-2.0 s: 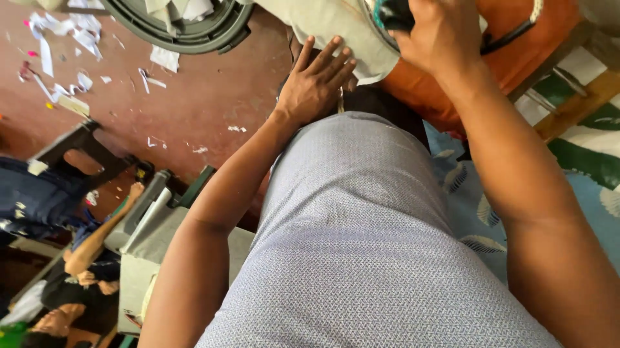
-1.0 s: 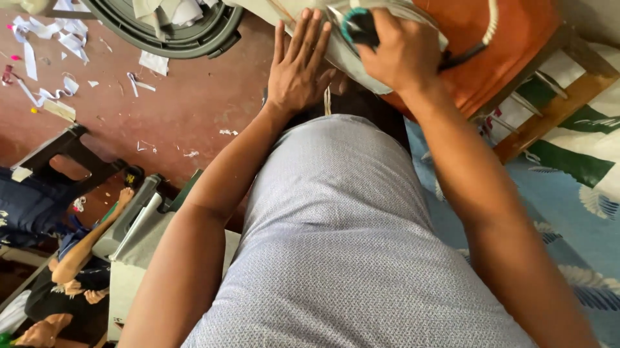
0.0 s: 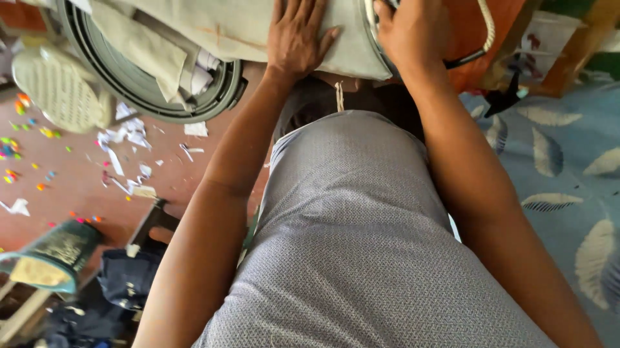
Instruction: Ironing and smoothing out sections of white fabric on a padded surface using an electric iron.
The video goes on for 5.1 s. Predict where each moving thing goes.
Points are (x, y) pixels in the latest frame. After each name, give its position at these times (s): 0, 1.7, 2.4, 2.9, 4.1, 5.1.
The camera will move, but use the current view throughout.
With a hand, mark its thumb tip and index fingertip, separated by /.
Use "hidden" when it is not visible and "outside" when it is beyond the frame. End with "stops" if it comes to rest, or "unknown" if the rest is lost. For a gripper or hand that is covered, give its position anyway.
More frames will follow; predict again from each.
black and teal electric iron: (402, 24) outside outside hidden outside (299, 10)
left hand: (341, 26)/outside outside outside (317, 1)/outside (242, 62)/(227, 34) (252, 71)/(232, 44)
right hand: (379, 1)/outside outside outside unknown

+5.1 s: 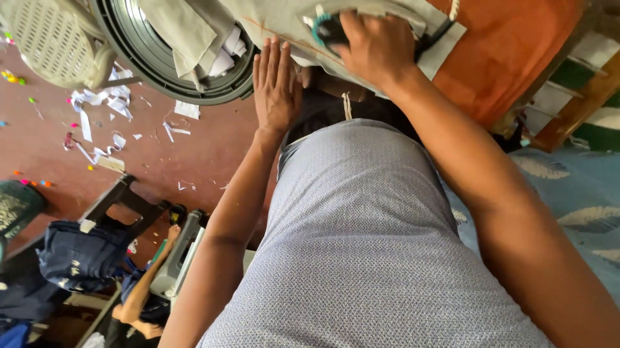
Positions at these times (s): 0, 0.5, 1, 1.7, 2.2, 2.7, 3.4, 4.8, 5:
black and teal electric iron: (363, 31) (415, 59) (472, 89) (397, 39) (422, 94) (457, 38) (572, 103) (576, 96) (576, 96)
large off-white fabric piece: (325, 29) (348, 32) (351, 38) (357, 47) (357, 47) (357, 47) (357, 47) (258, 45) (317, 78)
left hand: (297, 74)/(286, 44) (360, 36)/outside unknown

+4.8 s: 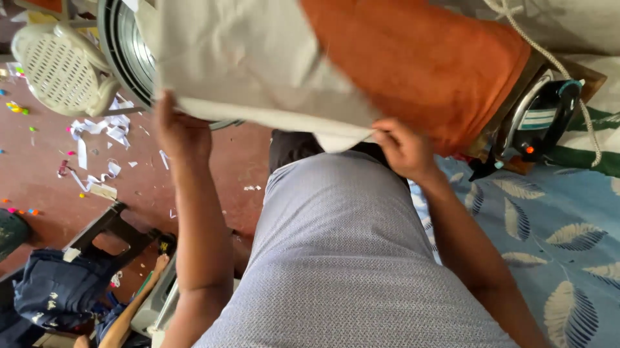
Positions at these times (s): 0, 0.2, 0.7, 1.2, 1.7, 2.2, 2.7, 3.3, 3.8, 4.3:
large off-white fabric piece: (252, 68) (303, 96) (340, 53) (337, 60) (352, 68) (355, 82) (349, 74) (355, 74) (360, 77) (360, 77)
red spray bottle with black nozzle: (482, 167) (482, 167) (482, 167) (482, 167) (482, 167) (482, 167) (492, 170) (455, 167) (394, 136) (387, 116)
left hand: (169, 87)/(172, 70) (173, 37)/(165, 53) (321, 51)/(303, 12) (312, 59)/(299, 15) (339, 83)/(330, 42) (349, 72)/(340, 36) (404, 75)/(394, 44) (322, 85)/(311, 56) (272, 114)/(253, 97) (273, 108)/(256, 91)
right hand: (380, 131)/(375, 124) (432, 86)/(427, 84) (378, 103)/(394, 74) (397, 119)/(419, 107) (417, 123)/(431, 113) (555, 136)/(564, 142) (478, 166)/(486, 160) (447, 130)/(444, 135) (364, 112)/(385, 121) (348, 105)/(365, 112)

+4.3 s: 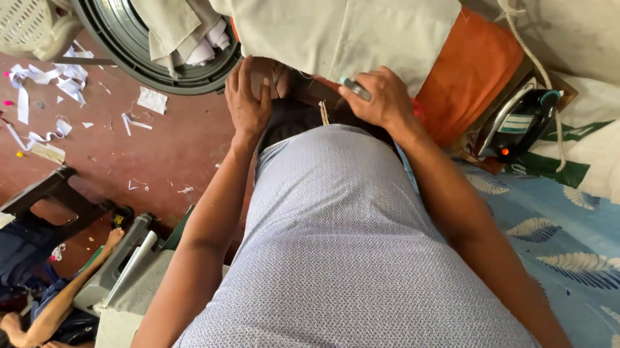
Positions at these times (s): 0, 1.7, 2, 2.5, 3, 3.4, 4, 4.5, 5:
black and teal electric iron: (519, 123) (518, 129) (463, 115) (379, 84) (352, 67) (381, 84) (376, 82) (416, 107) (368, 75)
red spray bottle with black nozzle: (386, 102) (471, 161) stops
right hand: (344, 87)/(360, 96) (528, 109)/(537, 104) (469, 114)/(471, 104) (357, 88)/(362, 64) (322, 77)/(338, 49) (363, 92)/(372, 69) (349, 89)/(365, 71) (400, 112)/(410, 94) (350, 77)/(356, 65)

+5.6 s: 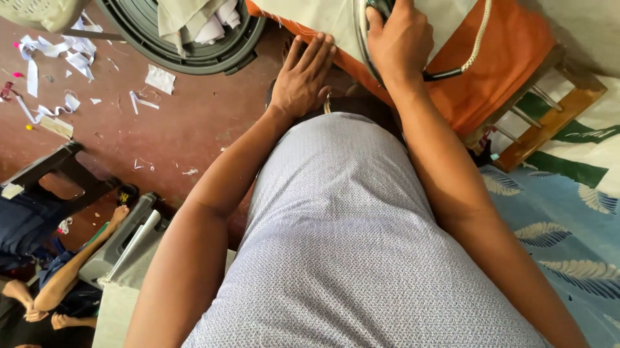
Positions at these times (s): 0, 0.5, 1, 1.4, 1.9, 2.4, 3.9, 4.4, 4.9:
black and teal electric iron: (386, 29) (372, 59) (445, 120) (443, 95) (389, 32) (403, 18) (420, 44) (448, 48) (475, 53)
large off-white fabric piece: (354, 21) (354, 21) (356, 19) (355, 24) outside stops
left hand: (330, 90)/(337, 46) (317, 68)/(319, 38) (357, 89)/(364, 46) (347, 66)/(352, 31) outside outside (349, 36)/outside (348, 37)/outside (348, 41)/outside
right hand: (372, 10)/(396, 1) (346, 63)/(358, 47) (421, 119)/(436, 101) (425, 98)/(442, 84) (361, 32)/(382, 20) (381, 9)/(409, 5) (398, 42)/(417, 37) unknown

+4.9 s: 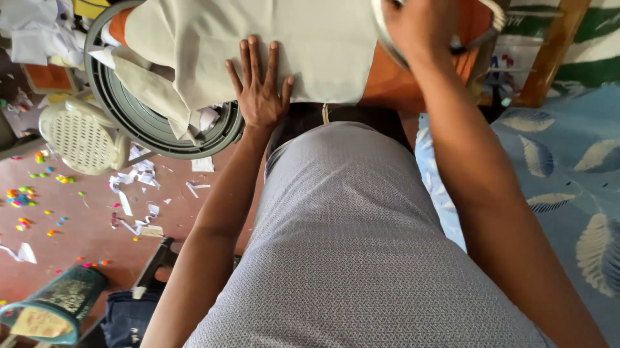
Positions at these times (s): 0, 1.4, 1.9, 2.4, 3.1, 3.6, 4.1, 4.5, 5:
black and teal electric iron: (412, 21) (314, 37) (311, 30) (350, 37) (402, 46) (508, 67) (382, 59) (336, 59) (293, 49)
large off-white fabric piece: (266, 48) (266, 48) (266, 48) (266, 48) (264, 56) (317, 54) (306, 47) stops
left hand: (293, 76)/(272, 43) (255, 55)/(227, 25) (253, 53)/(226, 23) (272, 63)/(247, 32) (312, 73)/(291, 37) (401, 78)/(386, 28) unknown
right hand: (395, 2)/outside (295, 52)/(303, 38) (286, 41)/(301, 20) unknown

